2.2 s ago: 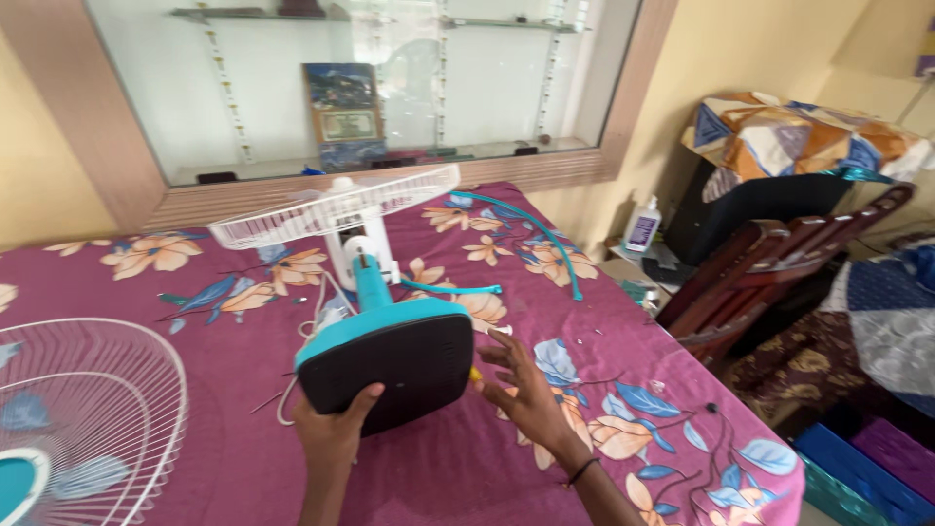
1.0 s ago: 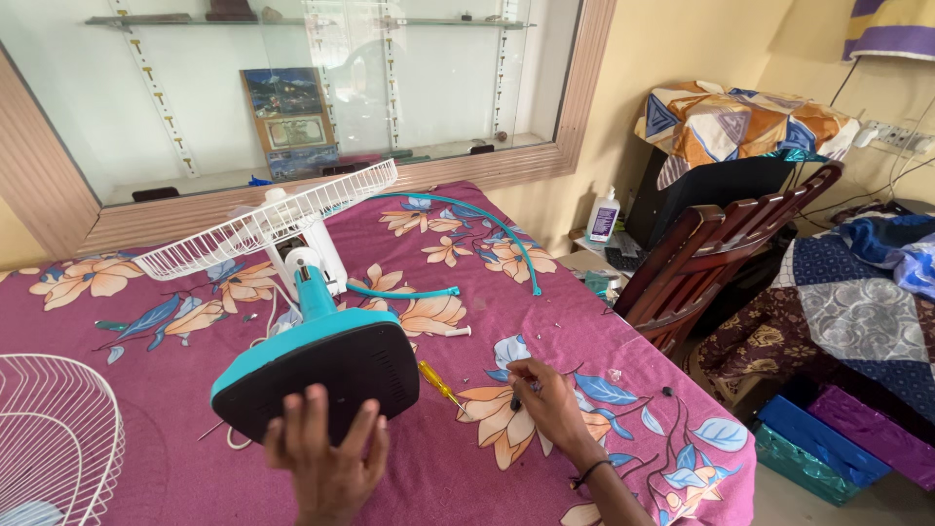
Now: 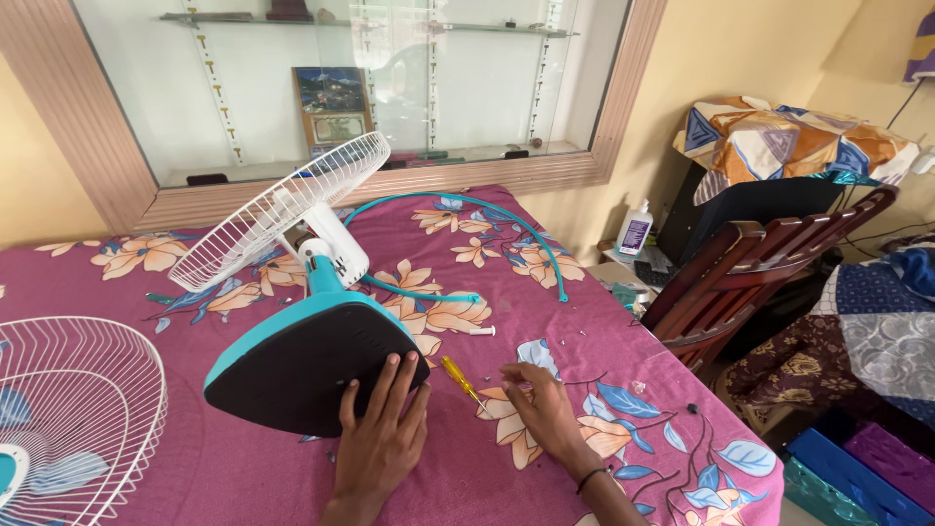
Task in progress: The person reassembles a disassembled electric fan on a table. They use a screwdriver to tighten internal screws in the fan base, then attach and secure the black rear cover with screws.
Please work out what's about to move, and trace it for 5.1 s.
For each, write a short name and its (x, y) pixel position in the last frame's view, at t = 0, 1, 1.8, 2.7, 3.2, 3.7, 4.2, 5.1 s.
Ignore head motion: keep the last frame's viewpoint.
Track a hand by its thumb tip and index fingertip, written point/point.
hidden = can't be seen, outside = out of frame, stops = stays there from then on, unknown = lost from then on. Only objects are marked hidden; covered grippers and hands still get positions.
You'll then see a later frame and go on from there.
small black rubber foot: (534, 404) (534, 404) (542, 400) (538, 387) (516, 374) (511, 376) (510, 377) (489, 383)
left hand: (425, 418)/(423, 388) (467, 422)/(469, 402) (491, 383)/(483, 358) (490, 371)/(489, 367) (501, 382)/(507, 376) (502, 383)/(506, 380) (501, 383)/(504, 380) (481, 385)/(483, 379)
right hand: (505, 384)/(505, 370) (534, 375)/(534, 356) (551, 405)/(541, 390) (541, 393)/(544, 380) (520, 380)/(523, 379) (517, 383)/(516, 378) (516, 385)/(513, 374) (494, 387)/(488, 374)

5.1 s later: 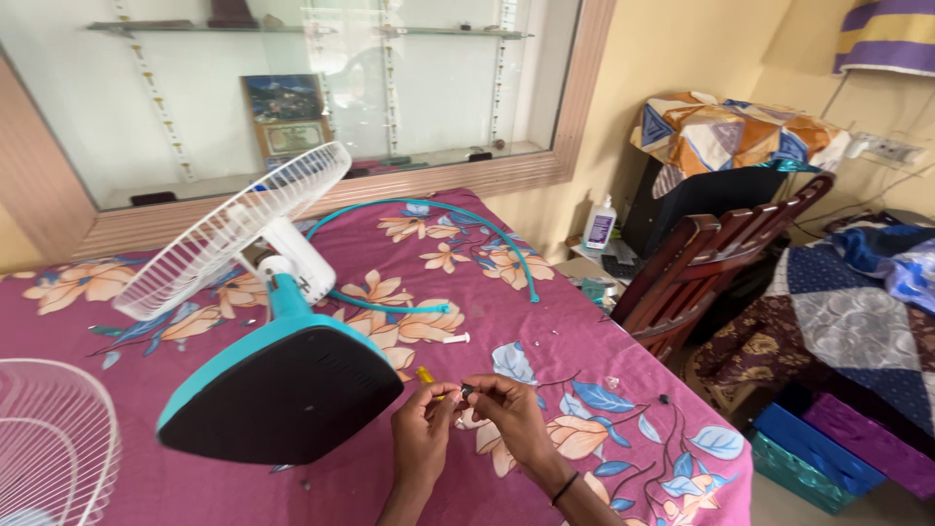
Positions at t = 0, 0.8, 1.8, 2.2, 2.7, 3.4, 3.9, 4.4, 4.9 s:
small black rubber foot: (466, 392) (360, 416) (371, 418) stops
small silver screw: (459, 393) (353, 426) (360, 424) stops
left hand: (457, 395)/(459, 388) (343, 430)/(352, 427) (354, 426)/(358, 424) (357, 427)/(355, 420) (357, 427)/(359, 420) (356, 428)/(355, 416) (356, 425)/(356, 418) (357, 426)/(355, 418) (363, 427)/(357, 407)
right hand: (471, 396)/(464, 383) (368, 420)/(360, 404) (370, 427)/(364, 412) (372, 426)/(366, 410) (371, 428)/(365, 413) (374, 426)/(366, 410) stops

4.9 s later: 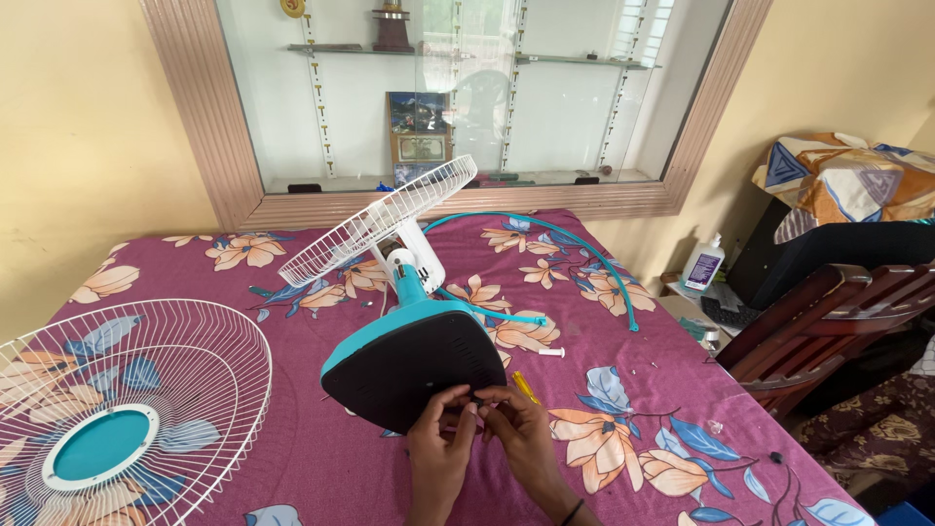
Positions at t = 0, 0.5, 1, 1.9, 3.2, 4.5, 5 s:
small black rubber foot: (478, 402) (479, 399) (477, 401) (474, 412) (468, 330) (449, 323) (453, 325)
left hand: (473, 408)/(469, 390) (475, 409)/(472, 397) (464, 405)/(469, 389) (467, 409)/(471, 408) (442, 332)/(418, 293) stops
right hand: (482, 410)/(477, 396) (488, 407)/(480, 394) (485, 406)/(480, 396) (480, 414)/(475, 408) (470, 337)/(473, 329) (450, 326)/(471, 306) (454, 327)/(463, 306)

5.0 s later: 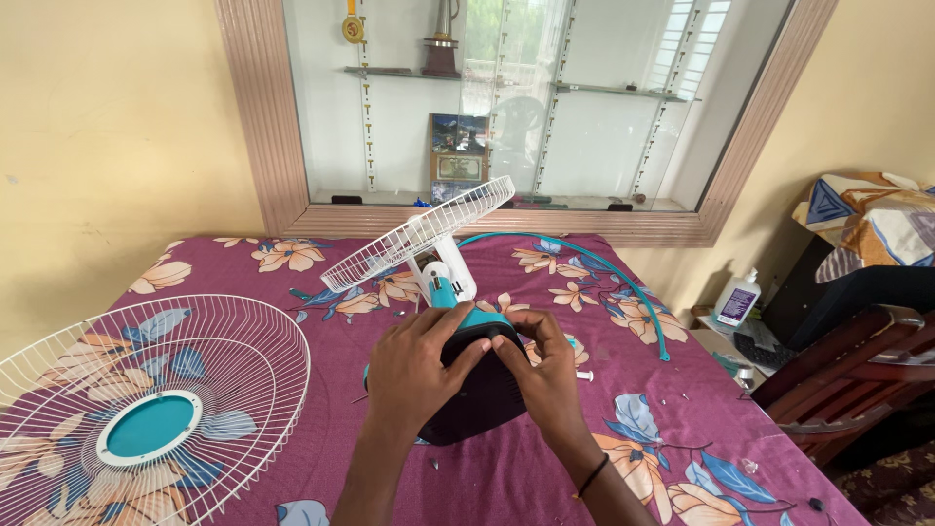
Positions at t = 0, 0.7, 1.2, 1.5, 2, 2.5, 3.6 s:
yellow-handled screwdriver: (564, 413) (564, 413) (562, 421) (560, 415) (571, 416) (579, 397) (556, 361)
right hand: (497, 339)/(506, 320) (561, 397)/(564, 381) (548, 425)/(553, 399) (556, 419)/(561, 383) (577, 399)/(580, 390) (603, 386)/(600, 371) (574, 382)/(567, 358)

